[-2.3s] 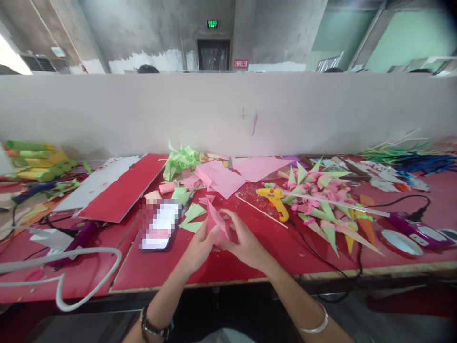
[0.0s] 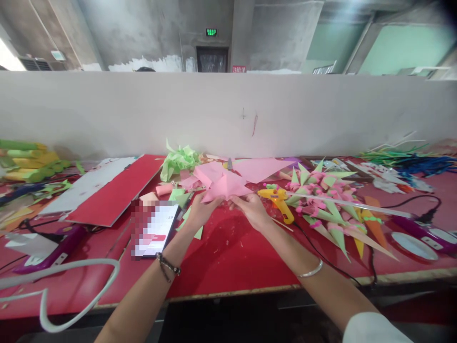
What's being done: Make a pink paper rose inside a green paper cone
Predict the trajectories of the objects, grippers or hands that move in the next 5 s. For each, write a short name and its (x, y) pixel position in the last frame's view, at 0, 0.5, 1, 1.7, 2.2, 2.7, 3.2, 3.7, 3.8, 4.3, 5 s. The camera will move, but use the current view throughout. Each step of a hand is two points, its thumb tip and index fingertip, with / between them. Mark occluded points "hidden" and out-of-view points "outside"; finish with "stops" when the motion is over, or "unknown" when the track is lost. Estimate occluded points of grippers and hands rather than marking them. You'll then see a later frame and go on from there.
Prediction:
pink origami paper sheet: (226, 188) (228, 196) (228, 201) (226, 208) (225, 208) (224, 209) (223, 212) (228, 206) (229, 207) (230, 205) (223, 202)
left hand: (224, 197)/(222, 200) (225, 204)/(225, 206) (225, 209)/(224, 211) (227, 208)/(227, 211) (224, 209)/(227, 209) (226, 206)/(227, 207) (226, 209)/(227, 211) (227, 211)/(219, 221) (228, 214)/(218, 222) (226, 208)/(222, 218) (222, 204)/(216, 218)
right hand: (231, 197)/(229, 202) (229, 203)/(227, 211) (230, 210)/(229, 218) (227, 215)/(221, 211) (233, 204)/(237, 208) (232, 205)/(239, 210) (230, 208)/(229, 211) (233, 206)/(235, 211) (232, 208)/(235, 214) (233, 206)/(235, 216) (228, 211)/(232, 218)

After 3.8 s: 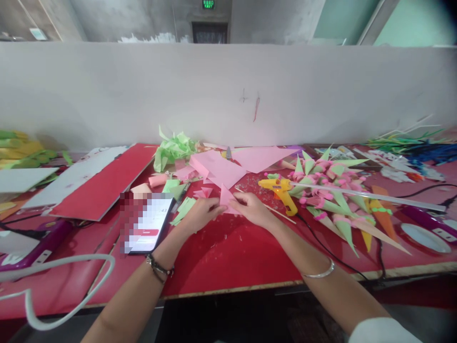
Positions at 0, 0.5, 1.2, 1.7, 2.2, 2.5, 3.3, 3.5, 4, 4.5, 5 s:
pink origami paper sheet: (227, 199) (227, 197) (220, 194) (218, 194) (223, 200) (224, 208) (224, 198) (224, 203) (224, 201) (228, 202) (231, 205)
left hand: (225, 207)/(214, 216) (224, 201)/(218, 211) (219, 196)/(213, 211) (216, 193)/(214, 216) (221, 197)/(214, 219) (223, 199)/(213, 216) (217, 196)/(210, 211) (217, 197)/(210, 212) (215, 194)/(213, 211) (217, 200)/(212, 214) (223, 204)/(216, 220)
right hand: (230, 201)/(233, 207) (231, 198)/(233, 209) (225, 204)/(230, 211) (223, 207)/(229, 220) (223, 207)/(227, 219) (224, 205)/(228, 214) (225, 213)/(227, 186) (227, 213)/(220, 197) (228, 206)/(222, 198) (225, 208)/(222, 201) (226, 206)/(224, 203)

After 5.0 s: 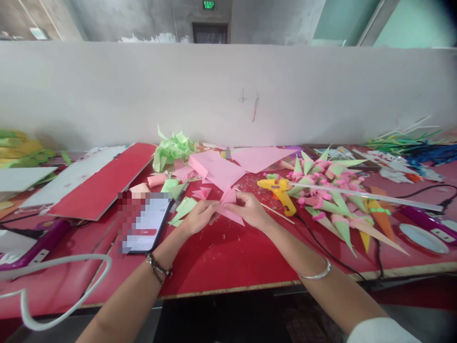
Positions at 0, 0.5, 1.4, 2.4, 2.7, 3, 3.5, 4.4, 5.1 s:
pink origami paper sheet: (229, 205) (231, 203) (225, 199) (227, 195) (223, 195) (229, 195) (229, 198) (225, 194) (218, 210)
left hand: (221, 203)/(214, 220) (226, 204)/(222, 221) (216, 197)/(212, 215) (206, 190)/(202, 180) (223, 203)/(225, 205) (226, 204)/(222, 217) (230, 208)/(225, 223) (225, 203)/(221, 216) (219, 197)/(213, 207)
right hand: (224, 206)/(222, 203) (228, 198)/(230, 192) (231, 201)/(219, 198) (229, 203)/(223, 200) (225, 203)/(221, 204) (226, 199)/(226, 202) (228, 198)/(234, 193) (229, 195)/(230, 208) (221, 211)/(226, 222)

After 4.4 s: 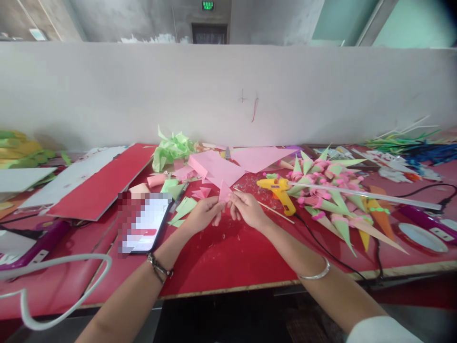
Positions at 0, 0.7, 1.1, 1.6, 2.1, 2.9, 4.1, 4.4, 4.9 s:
pink origami paper sheet: (225, 193) (218, 210) (227, 206) (227, 201) (226, 197) (225, 221) (223, 221) (227, 222) (233, 220)
thin wooden stick: (265, 206) (265, 206) (265, 206) (265, 206) (265, 206) (265, 206) (265, 206) (265, 206) (246, 198)
small folded pink paper piece: (201, 192) (201, 192) (201, 192) (201, 192) (203, 189) (205, 184) stops
left hand: (225, 203)/(221, 216) (219, 196)/(213, 207) (222, 202)/(218, 204) (223, 204)/(223, 215) (214, 195)/(214, 204) (207, 200)/(210, 192) (181, 214)/(180, 208) (230, 237)/(233, 208) (237, 227)/(233, 218)
right hand: (229, 194)/(230, 207) (221, 211)/(226, 222) (226, 200)/(230, 211) (225, 201)/(225, 205) (230, 194)/(228, 206) (222, 234)/(214, 207) (221, 222)/(216, 206) (245, 202)/(241, 193) (245, 198)/(245, 199)

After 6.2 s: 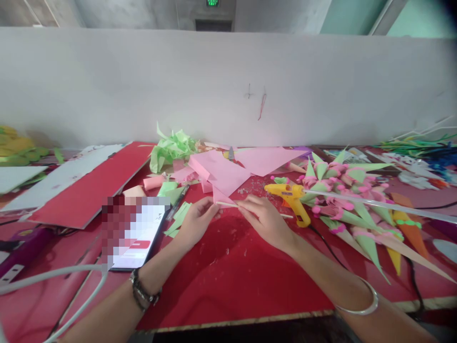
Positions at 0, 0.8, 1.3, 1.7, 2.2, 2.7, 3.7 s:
pink origami paper sheet: (221, 199) (228, 206) (227, 208) (225, 204) (226, 203) (224, 202) (213, 193)
thin wooden stick: (257, 210) (262, 218) (262, 219) (261, 217) (264, 207) (264, 206) (258, 212)
left hand: (219, 203)/(221, 210) (227, 215)/(228, 227) (225, 217)/(225, 228) (223, 213)/(222, 226) (226, 211)/(224, 224) (224, 210)/(222, 223) (217, 204)/(217, 219)
right hand: (241, 208)/(232, 205) (233, 221)/(240, 225) (234, 221)/(239, 229) (236, 219)/(234, 222) (239, 217)/(234, 218) (241, 213)/(237, 215) (240, 210)/(239, 210)

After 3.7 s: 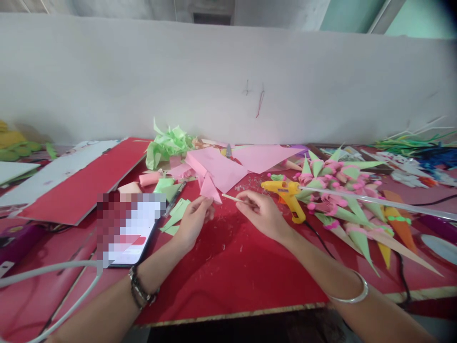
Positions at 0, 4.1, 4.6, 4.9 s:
pink origami paper sheet: (209, 190) (230, 201) stops
left hand: (213, 200)/(213, 215) (147, 198)/(151, 196) unknown
right hand: (236, 206)/(235, 206) (238, 206)/(249, 215) stops

